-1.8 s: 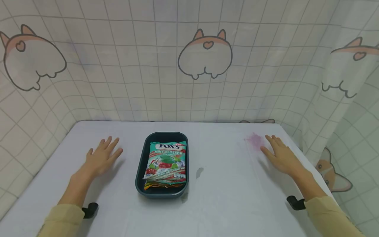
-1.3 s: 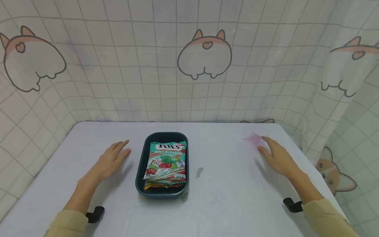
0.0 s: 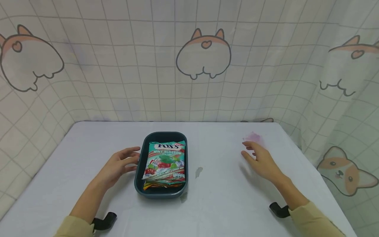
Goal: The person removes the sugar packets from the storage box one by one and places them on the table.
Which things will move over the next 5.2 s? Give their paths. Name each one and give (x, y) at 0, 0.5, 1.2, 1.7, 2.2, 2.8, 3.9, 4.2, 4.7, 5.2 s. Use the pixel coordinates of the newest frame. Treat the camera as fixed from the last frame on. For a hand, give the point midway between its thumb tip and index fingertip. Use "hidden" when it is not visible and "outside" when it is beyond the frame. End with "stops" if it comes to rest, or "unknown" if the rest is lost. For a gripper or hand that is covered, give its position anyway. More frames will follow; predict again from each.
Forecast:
right hand: (240, 147) (229, 147) (209, 151) (198, 152) (189, 148) (181, 146) (178, 145) (178, 146) (178, 145) (173, 147)

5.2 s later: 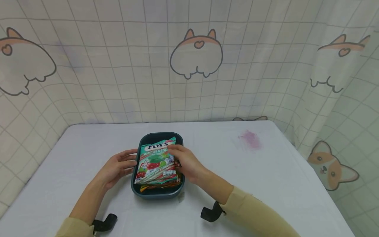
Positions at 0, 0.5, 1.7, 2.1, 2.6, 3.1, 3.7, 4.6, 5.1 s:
teal Fox's Mint Blossom candy packet: (156, 161) (156, 162) (157, 160) (160, 158) (166, 153) (179, 147) (192, 144) (203, 144) (205, 144)
right hand: (169, 147) (164, 152) (163, 154) (166, 151) (173, 147) (186, 141) (198, 139) (209, 139) (210, 140)

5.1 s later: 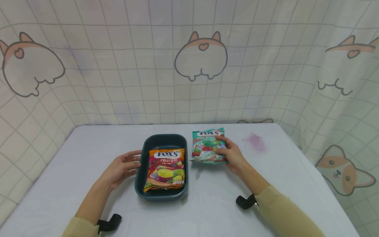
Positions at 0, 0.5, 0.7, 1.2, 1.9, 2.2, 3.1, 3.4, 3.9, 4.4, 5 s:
right hand: (214, 142) (212, 142) (210, 143) (210, 144) (221, 139) (221, 137) (207, 140) (201, 142) (192, 143) (186, 142) (180, 144)

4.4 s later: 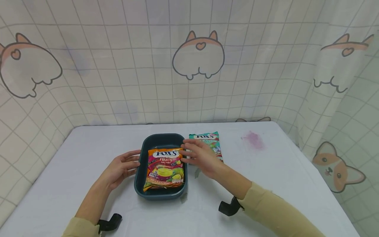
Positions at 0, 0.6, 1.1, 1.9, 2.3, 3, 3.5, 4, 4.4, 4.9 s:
right hand: (184, 141) (179, 143) (173, 144) (170, 148) (172, 149) (169, 151) (168, 154) (165, 157) (164, 158) (162, 160)

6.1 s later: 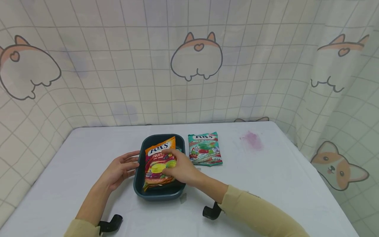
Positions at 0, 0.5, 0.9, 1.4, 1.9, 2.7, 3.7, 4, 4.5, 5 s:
orange Fox's Fruits candy packet: (160, 163) (164, 161) (168, 157) (176, 153) (185, 147) (204, 145) (224, 144) (229, 144) (236, 145) (237, 145)
right hand: (163, 158) (167, 156) (172, 152) (179, 147) (189, 142) (208, 140) (227, 139) (232, 140) (239, 140) (239, 140)

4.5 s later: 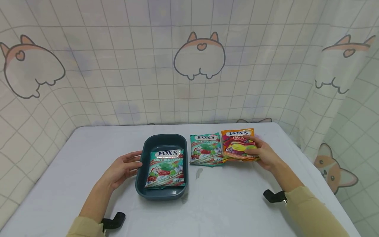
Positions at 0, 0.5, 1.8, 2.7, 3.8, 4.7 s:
right hand: (241, 141) (241, 141) (247, 140) (233, 141) (198, 150) (173, 157)

